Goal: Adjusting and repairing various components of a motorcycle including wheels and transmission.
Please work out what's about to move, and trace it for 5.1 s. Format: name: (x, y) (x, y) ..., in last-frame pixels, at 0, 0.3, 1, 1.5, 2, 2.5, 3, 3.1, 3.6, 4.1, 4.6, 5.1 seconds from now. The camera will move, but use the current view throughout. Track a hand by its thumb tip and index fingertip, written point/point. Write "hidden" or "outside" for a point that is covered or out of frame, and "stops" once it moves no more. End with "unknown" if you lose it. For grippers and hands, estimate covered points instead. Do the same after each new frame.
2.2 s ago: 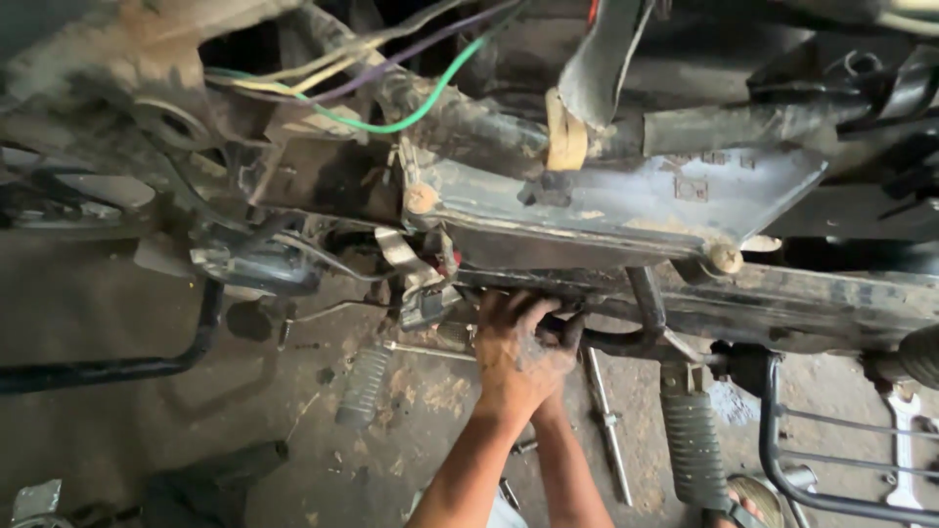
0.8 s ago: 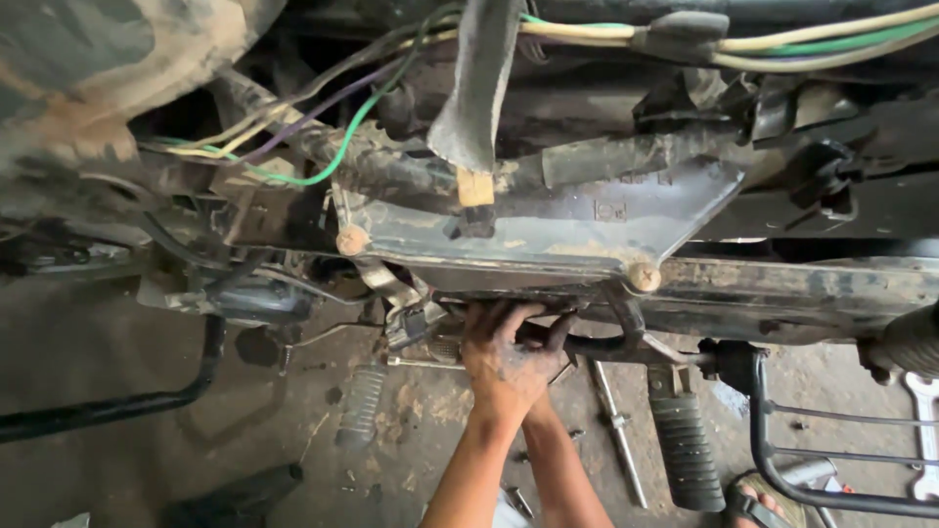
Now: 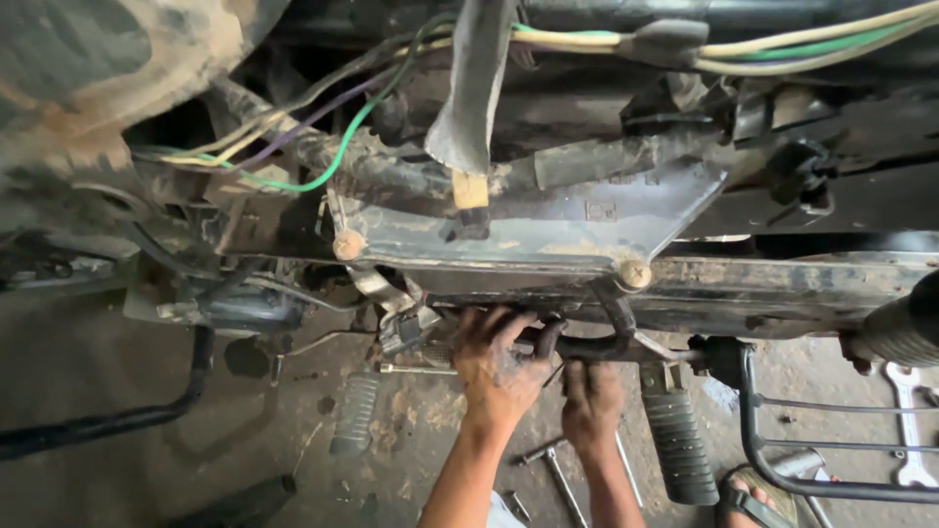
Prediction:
small metal spanner: (565, 329) (577, 326) (580, 318) (560, 324) (559, 325) (559, 325) (558, 326) (561, 326) (564, 321) (572, 316) (580, 313) (580, 317)
left hand: (554, 326)/(535, 320) (551, 329)/(542, 328) (541, 323)/(530, 321) (536, 317)/(523, 319) (536, 323)/(520, 320) (537, 314)/(523, 313) (534, 315)/(521, 312) (537, 318)/(523, 313) (540, 313)/(521, 310) (549, 319)/(533, 311) (556, 315)/(538, 311) (547, 329)/(536, 312)
right hand: (573, 361)/(564, 357) (593, 359)/(589, 351) (604, 343)/(597, 336) (551, 342)/(552, 330) (539, 365)/(537, 357) (527, 341)/(534, 320) (553, 367)/(551, 369) (570, 348)/(564, 334) (570, 340)/(566, 327) (540, 339)/(541, 319) (582, 346)/(572, 354) (522, 356)/(528, 345)

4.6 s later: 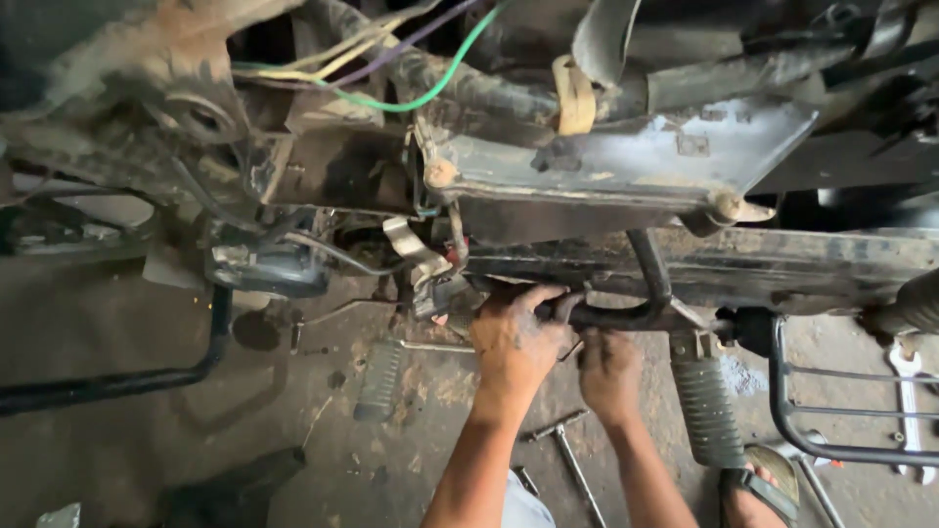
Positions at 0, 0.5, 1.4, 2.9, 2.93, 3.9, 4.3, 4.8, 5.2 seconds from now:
small metal spanner: (587, 298) (586, 303) (585, 311) (580, 313) (581, 310) hidden hidden (588, 320) (589, 321)
left hand: (575, 296)/(557, 292) (566, 310)/(555, 293) (581, 298)/(554, 301) (586, 318)/(563, 310) (586, 318)/(563, 309) (575, 295)/(556, 286) (551, 324)/(543, 307) (597, 319)/(569, 316) (603, 325)/(577, 321)
right hand: (589, 331)/(578, 339) (527, 341)/(533, 330) (599, 348)/(598, 333) (593, 350)/(590, 329) (594, 349)/(592, 328) unknown

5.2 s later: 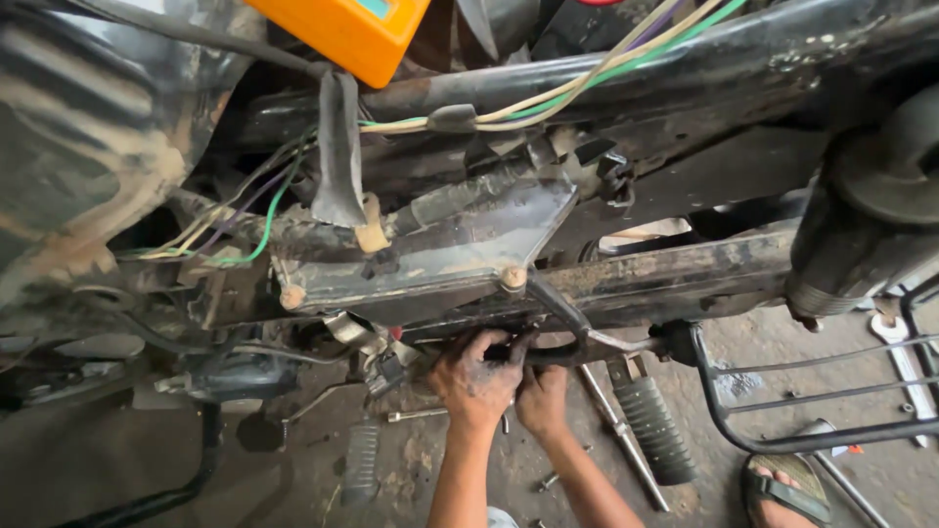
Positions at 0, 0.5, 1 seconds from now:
right hand: (526, 359)/(523, 334) (527, 371)/(525, 382) (579, 364)/(578, 344)

